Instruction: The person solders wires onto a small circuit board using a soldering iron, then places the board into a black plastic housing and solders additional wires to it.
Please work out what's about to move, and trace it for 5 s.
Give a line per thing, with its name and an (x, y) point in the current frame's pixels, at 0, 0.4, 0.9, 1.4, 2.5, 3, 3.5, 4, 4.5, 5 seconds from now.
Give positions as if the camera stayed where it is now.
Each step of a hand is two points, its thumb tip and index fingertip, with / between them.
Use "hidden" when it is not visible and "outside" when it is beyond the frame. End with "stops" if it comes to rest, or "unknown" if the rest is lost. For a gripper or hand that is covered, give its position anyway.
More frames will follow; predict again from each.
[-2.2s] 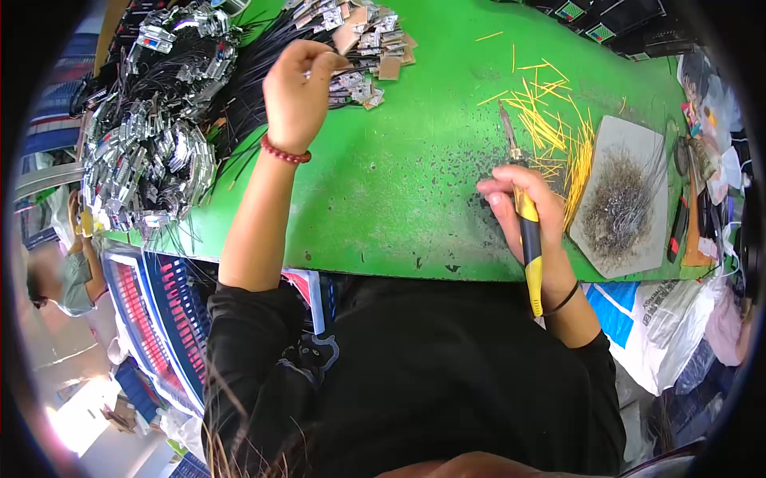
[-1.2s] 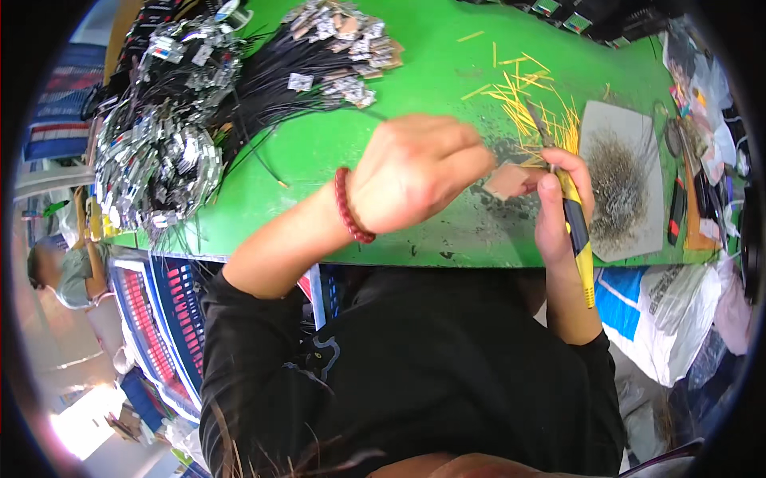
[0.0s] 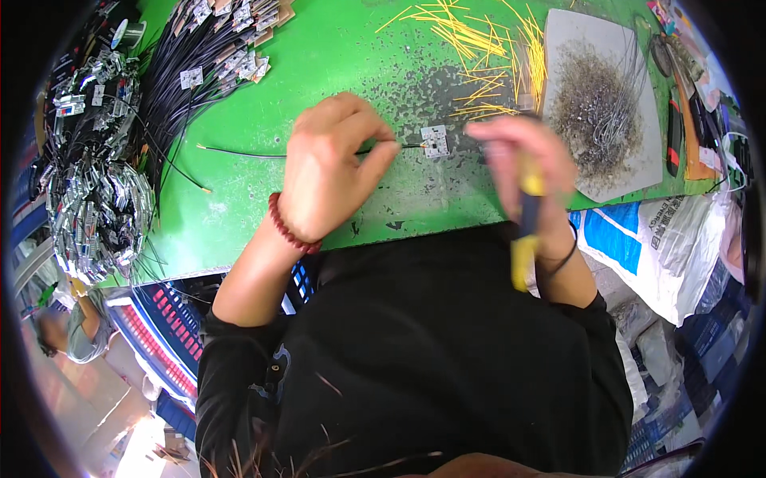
yellow and black soldering iron: (530, 185) (628, 219) (650, 232) (649, 224) (556, 202) (534, 201) (529, 200) (552, 201) (555, 202) (537, 196)
short yellow wire: hidden hidden hidden hidden (438, 81) (438, 81) (438, 81) (438, 81) (434, 73) (425, 139)
left hand: (384, 148)/(382, 140) (484, 112)/(483, 106) (452, 90)/(457, 83) (432, 97)/(433, 90) (416, 147)/(414, 141) (419, 150)/(415, 151) (418, 148)/(414, 149) (419, 147)/(411, 150) (419, 76)/(410, 74) (415, 153)/(413, 154)
right hand: (481, 137)/(484, 122) (627, 191)/(621, 152) (645, 207)/(647, 187) (639, 196)/(643, 186) (537, 194)/(537, 171) (508, 194)/(518, 175) (498, 195)/(510, 175) (533, 195)/(545, 177) (539, 195)/(547, 178) (519, 193)/(528, 175)

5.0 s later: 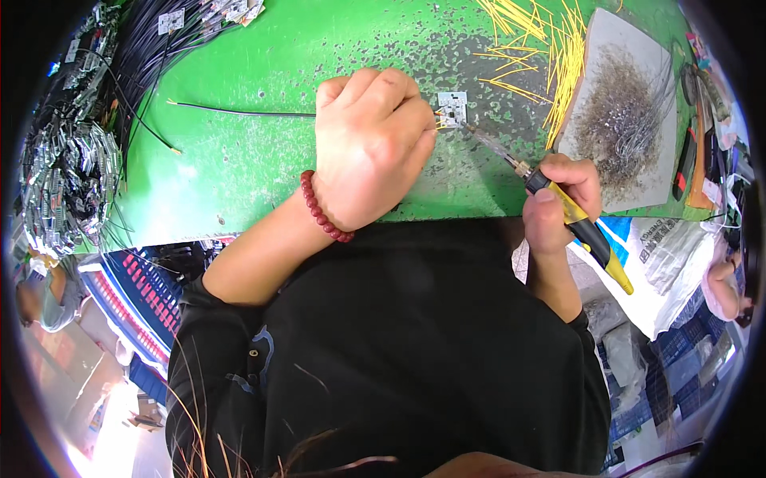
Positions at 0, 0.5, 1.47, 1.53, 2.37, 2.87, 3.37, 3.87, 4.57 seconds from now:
yellow and black soldering iron: (554, 197) (548, 197) (533, 168) (532, 164) (531, 157) (531, 160) (527, 162) (535, 166) hidden
short yellow wire: (438, 112) (441, 117) (414, 130) stops
small circuit board with black cable: (121, 93) (121, 93) (121, 93) (103, 109) (132, 102) stops
left hand: (423, 126)/(423, 127) (424, 123)/(422, 128) (120, 86)/(120, 89) (103, 92)/(104, 94) (81, 134)/(80, 140) (103, 144)/(99, 149) (82, 156)/(86, 160) (67, 158)/(68, 157) unknown
right hand: (536, 191)/(546, 171) (522, 188)/(536, 170) (498, 121)/(497, 93) (498, 119)/(498, 93) (495, 121)/(494, 101) (491, 122)/(492, 101) (486, 123)/(488, 104) (498, 128)/(497, 105) unknown

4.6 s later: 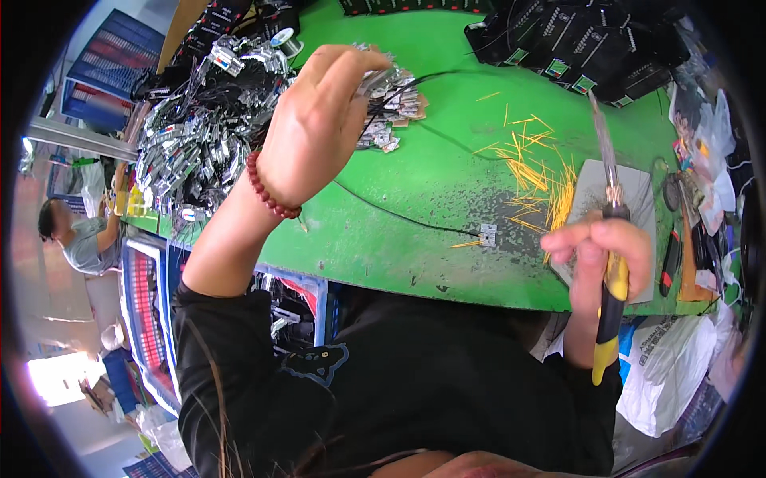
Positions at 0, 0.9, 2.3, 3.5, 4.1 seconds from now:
yellow and black soldering iron: (615, 245) (484, 177) (526, 252) (546, 263) (632, 341)
chrome housing with black wires: (373, 81) (432, 128) (334, 188) stops
left hand: (357, 93)/(380, 68) (431, 116)/(440, 80) (482, 245)/(487, 241) (486, 249)/(489, 244) (478, 243)/(482, 240)
right hand: (580, 237)/(589, 222) (460, 179)/(447, 161) (505, 240)/(515, 221) (527, 256)/(536, 238) (632, 322)/(634, 314)

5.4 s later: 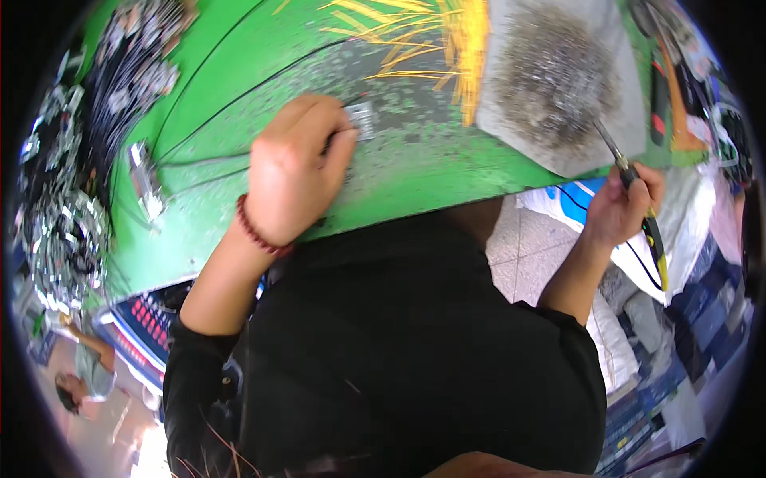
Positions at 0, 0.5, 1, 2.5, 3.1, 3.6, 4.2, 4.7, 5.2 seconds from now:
yellow and black soldering iron: (636, 191) (498, 183) (488, 176) (491, 171) (505, 167) (496, 162) (502, 166) (494, 130) (461, 116)
left hand: (347, 129)/(343, 126) (349, 127)/(343, 127) (354, 129)/(350, 124) (352, 128)/(347, 125) (350, 127)/(345, 123) (355, 118)/(347, 118) (357, 117)/(347, 116) (348, 135)/(344, 121) (353, 115)/(346, 110)
right hand: (633, 179)/(633, 165) (472, 177)/(486, 154) (459, 174)/(476, 150) (459, 173)/(473, 139) (488, 160)/(493, 138) (466, 155)/(484, 139) (483, 158)/(501, 140) (443, 110)/(448, 72) (385, 107)/(401, 69)

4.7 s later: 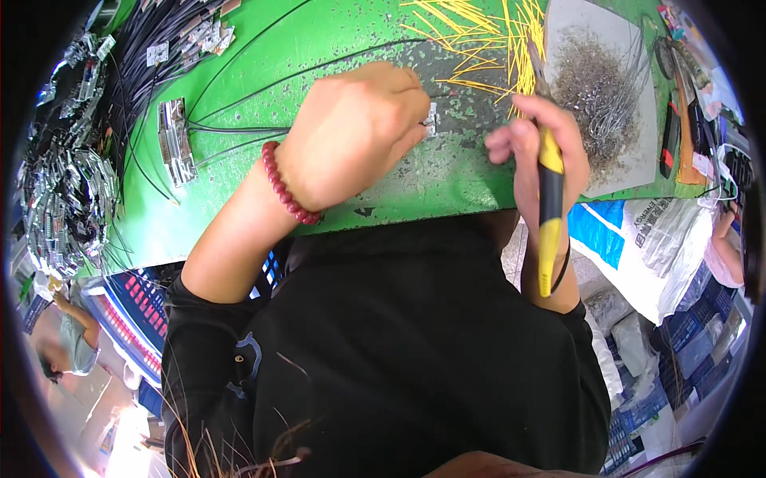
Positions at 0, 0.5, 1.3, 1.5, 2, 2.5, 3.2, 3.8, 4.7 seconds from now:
yellow and black soldering iron: (548, 149) (533, 133) (527, 137) (536, 138) (554, 173) (539, 178) (544, 179) (534, 176) (549, 189)
left hand: (413, 129)/(414, 115) (430, 111)/(423, 105) (429, 136)/(423, 132) (422, 124)/(418, 121) (414, 113)/(412, 114) (415, 111)/(411, 113) (417, 109)/(412, 109) (420, 106)/(413, 108) (373, 44)/(364, 39)
right hand: (506, 123)/(517, 91) (462, 110)/(493, 82) (459, 128)/(492, 81) (485, 119)/(508, 79) (543, 165)/(542, 140) (514, 169)/(526, 151) (523, 171)/(538, 154) (508, 169)/(522, 151) (536, 179)/(549, 162)

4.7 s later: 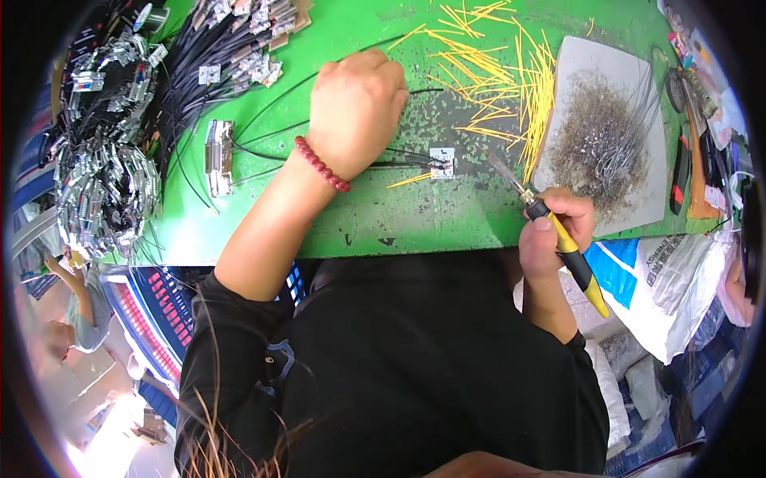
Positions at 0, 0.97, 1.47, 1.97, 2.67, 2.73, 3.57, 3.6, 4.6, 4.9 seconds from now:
yellow and black soldering iron: (551, 227) (500, 160) (522, 170) (505, 160) (489, 169) (474, 176) (547, 208) (562, 211) (639, 274) (602, 266)
left hand: (402, 92)/(394, 88) (375, 142)/(370, 135) (417, 150)/(408, 145) (411, 159)/(406, 153) (404, 166)/(401, 158) (402, 166)/(400, 160) (435, 168)/(438, 163) (436, 169)/(438, 164) (425, 168)/(427, 164) (435, 165)/(432, 162)
right hand: (537, 218)/(552, 202) (446, 141)/(465, 97) (459, 150)/(490, 110) (451, 150)/(475, 105) (462, 158)/(453, 123) (460, 171)/(430, 146) (504, 190)/(515, 150) (532, 198)/(542, 153) (639, 257)/(642, 250) (603, 265)/(603, 248)

